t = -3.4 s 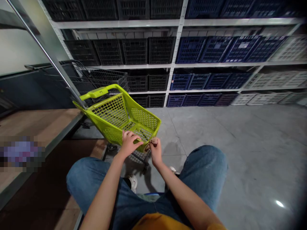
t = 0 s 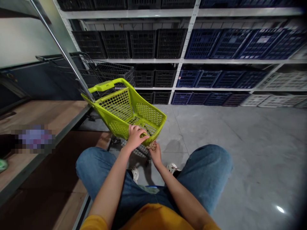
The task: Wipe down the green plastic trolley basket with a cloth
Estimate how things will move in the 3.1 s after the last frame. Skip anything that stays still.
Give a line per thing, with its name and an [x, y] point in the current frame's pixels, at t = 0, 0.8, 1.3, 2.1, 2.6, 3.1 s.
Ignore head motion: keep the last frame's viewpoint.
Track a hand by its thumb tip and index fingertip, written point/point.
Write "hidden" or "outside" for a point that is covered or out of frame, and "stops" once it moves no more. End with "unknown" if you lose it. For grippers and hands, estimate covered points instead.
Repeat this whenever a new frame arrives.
small patterned cloth: [152, 146] [157, 142] [163, 137] [168, 130] [165, 129] [156, 142]
left hand: [148, 136]/[146, 134] [155, 133]/[153, 131] [153, 139]/[150, 135] [152, 140]/[149, 136] stops
right hand: [151, 146]/[153, 142] [157, 142]/[157, 141] [162, 141]/[164, 135] [169, 132]/[166, 127] [167, 130]/[162, 127] [160, 142]/[157, 137]

